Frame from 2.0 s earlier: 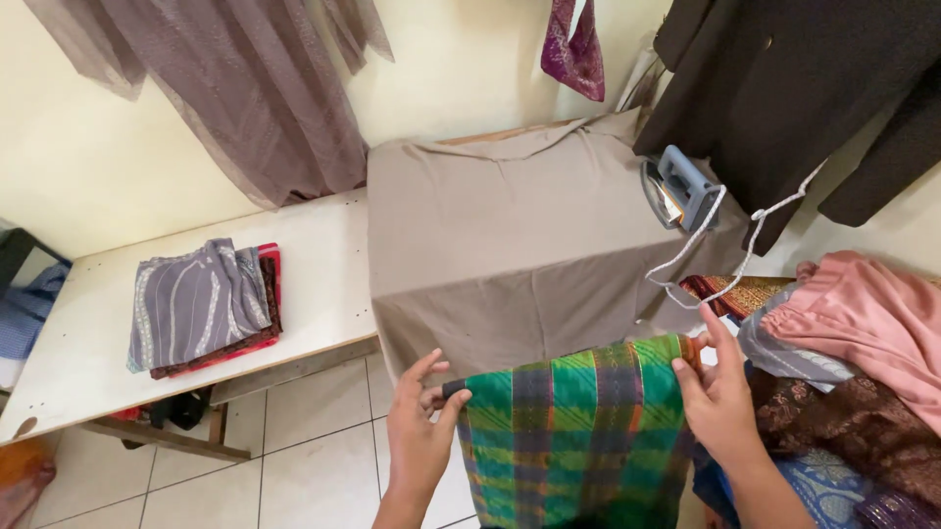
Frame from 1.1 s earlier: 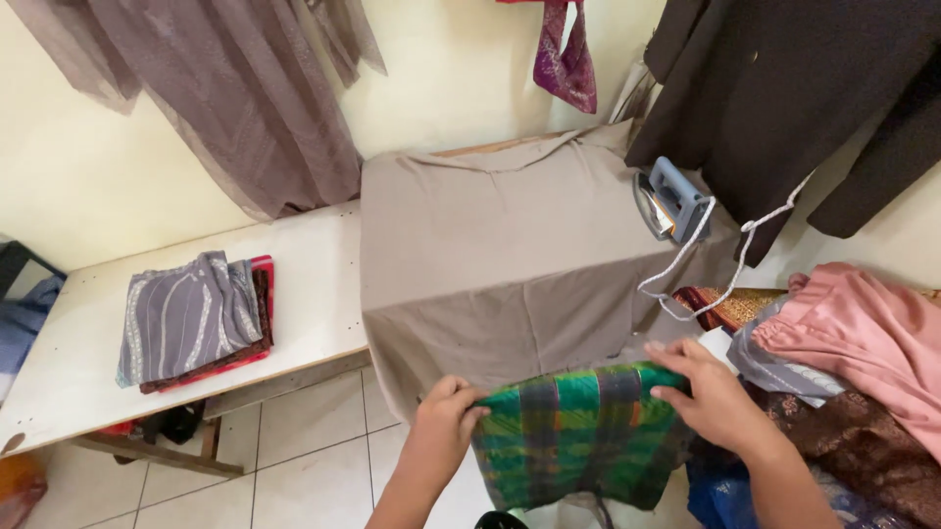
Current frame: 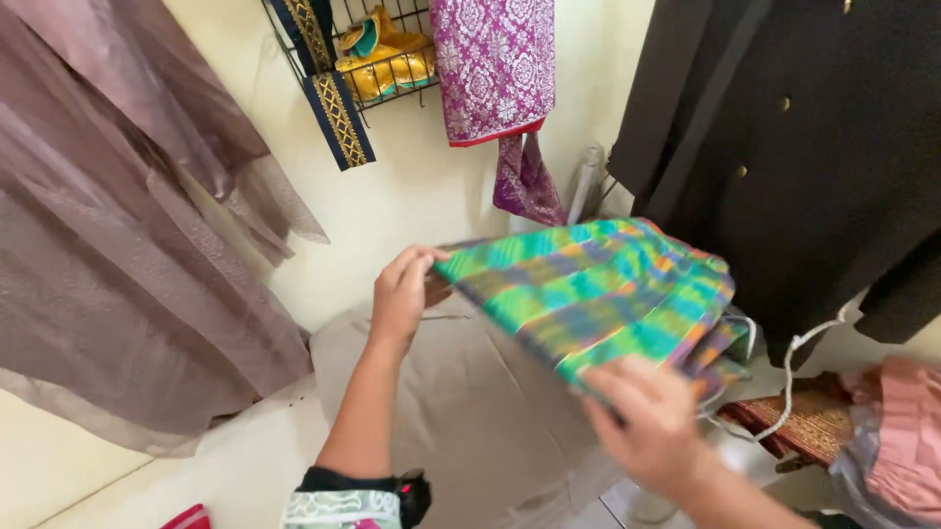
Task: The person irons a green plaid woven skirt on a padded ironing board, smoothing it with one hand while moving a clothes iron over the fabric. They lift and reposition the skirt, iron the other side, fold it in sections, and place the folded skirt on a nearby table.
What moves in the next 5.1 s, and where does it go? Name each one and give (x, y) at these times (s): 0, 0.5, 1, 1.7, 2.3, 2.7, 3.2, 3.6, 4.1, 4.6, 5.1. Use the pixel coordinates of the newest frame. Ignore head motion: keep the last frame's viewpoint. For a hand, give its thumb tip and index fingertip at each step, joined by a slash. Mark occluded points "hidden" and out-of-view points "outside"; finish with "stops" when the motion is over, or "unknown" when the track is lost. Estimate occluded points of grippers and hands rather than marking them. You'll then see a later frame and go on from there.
green plaid woven skirt: (600, 301) (497, 401) (509, 399) (512, 390) (519, 400) (519, 398) (520, 400) (494, 389) stops
blue-gray clothes iron: (681, 312) (681, 312) (681, 312) (663, 323) (660, 320) (660, 323) (668, 332) (481, 421) (420, 397) (438, 434) (485, 416)
left hand: (426, 263)/(445, 261) (371, 437)/(354, 418) (429, 459)/(403, 432) (439, 425)/(418, 404) (383, 390)/(377, 386) (435, 414)/(409, 387) (488, 523)/(440, 490) (436, 476)/(424, 477) (466, 484)/(447, 453) outside/(416, 525) (420, 441)/(412, 418)
right hand: (589, 398)/(585, 371) (554, 403)/(556, 384) (591, 357)/(608, 351) (667, 299)/(686, 280) (660, 297)/(677, 301) (655, 301)/(667, 297) (646, 310)/(659, 305) (457, 437)/(466, 409) (392, 401)/(414, 377) (410, 440)/(435, 420) (459, 428)/(481, 404)

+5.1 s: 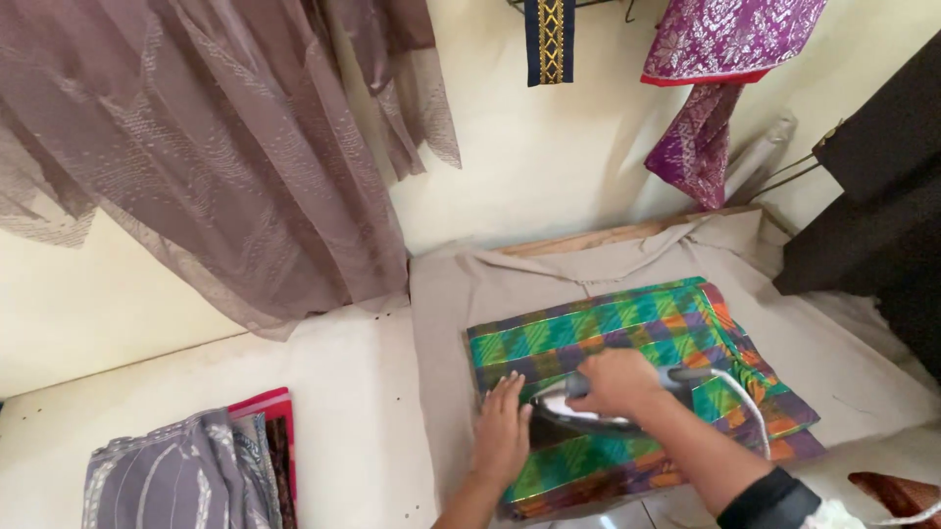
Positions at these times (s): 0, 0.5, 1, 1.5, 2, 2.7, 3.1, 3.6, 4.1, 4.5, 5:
green plaid woven skirt: (632, 394) (632, 394) (632, 394) (632, 394) (632, 394) (632, 394) (632, 385) (645, 364) (701, 348) (673, 350) (702, 366)
blue-gray clothes iron: (606, 401) (614, 308) (639, 379) (652, 347) (650, 344) (661, 372) (615, 347) (659, 432) (783, 463) (880, 459) (918, 402)
left hand: (527, 406)/(520, 378) (562, 432)/(540, 390) (551, 428)/(539, 392) (553, 427)/(538, 390) (553, 427)/(537, 389) (506, 423)/(481, 392) (512, 435)/(505, 387) (549, 397)/(538, 346) (706, 361)/(691, 308) (762, 356)/(742, 311) (733, 363)/(723, 325)
right hand: (572, 405)/(600, 385) (587, 307)/(606, 297) (616, 387)/(623, 374) (622, 354)/(645, 342) (620, 347)/(633, 338) (644, 360)/(663, 350) (599, 313)/(614, 302) (646, 412)/(654, 377) (784, 460)/(776, 418) (880, 445)/(884, 423) (905, 370)/(925, 373)

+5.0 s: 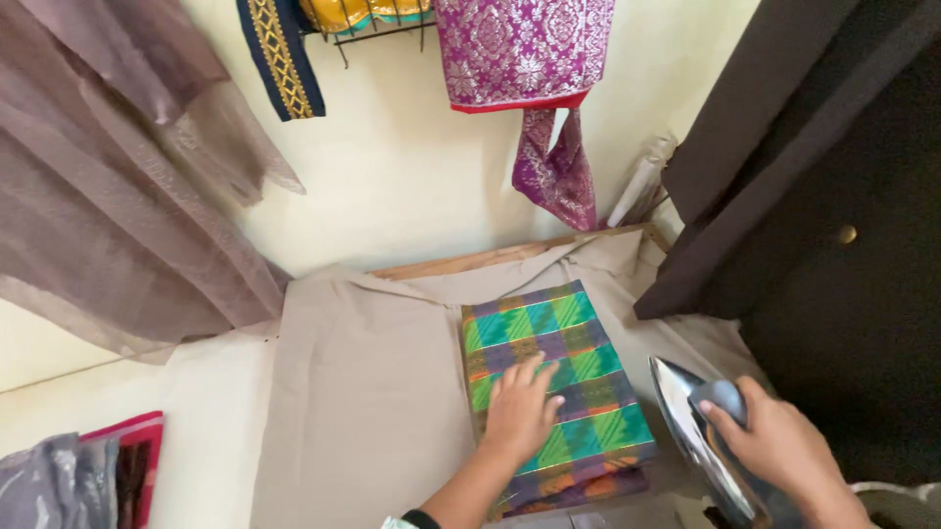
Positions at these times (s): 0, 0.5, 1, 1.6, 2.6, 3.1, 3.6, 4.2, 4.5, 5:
green plaid woven skirt: (556, 397) (555, 399) (555, 399) (555, 399) (557, 400) (543, 398) (544, 399) (543, 382) stops
blue-gray clothes iron: (715, 445) (532, 351) (541, 350) (677, 373) (684, 391) (693, 390) (693, 390) (678, 372) (663, 353) (562, 341)
left hand: (556, 400)/(552, 360) (541, 461)/(537, 416) (515, 428)/(495, 393) (537, 385)/(530, 352) (503, 341)/(482, 313) (551, 430)/(532, 385) (519, 449)/(491, 396) (586, 469)/(570, 405) (517, 406)/(504, 374) (526, 398)/(503, 366)
right hand: (712, 410)/(738, 413) (504, 360)/(525, 338) (514, 356)/(533, 340) (646, 343)/(682, 350) (655, 355)/(685, 368) (574, 352)/(604, 342) (582, 351)/(598, 351) (669, 332)/(692, 335) (649, 315)/(675, 313) (533, 315)/(564, 309)

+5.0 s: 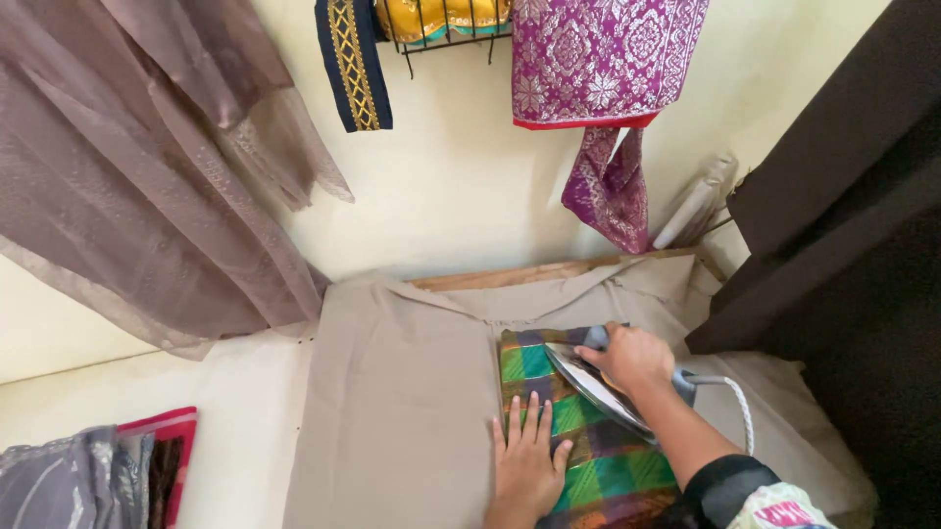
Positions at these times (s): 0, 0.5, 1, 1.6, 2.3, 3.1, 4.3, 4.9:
green plaid woven skirt: (591, 433) (591, 433) (600, 430) (581, 285) (595, 400) (594, 401) (539, 408) (65, 478)
blue-gray clothes iron: (615, 385) (705, 449) (749, 442) (736, 440) (756, 404) (748, 403) (734, 397) hidden
left hand: (569, 443)/(545, 403) (548, 430)/(512, 395) (539, 405)/(526, 387) (554, 295)/(565, 266) (572, 445)/(558, 403) (518, 401)/(487, 373) (450, 409)/(453, 415) outside
right hand: (581, 351)/(615, 346) (664, 419)/(690, 411) (711, 408)/(746, 415) (695, 408)/(726, 407) (735, 364)/(772, 382) (721, 362)/(756, 369) (614, 403)/(612, 392) (212, 444)/(229, 422)

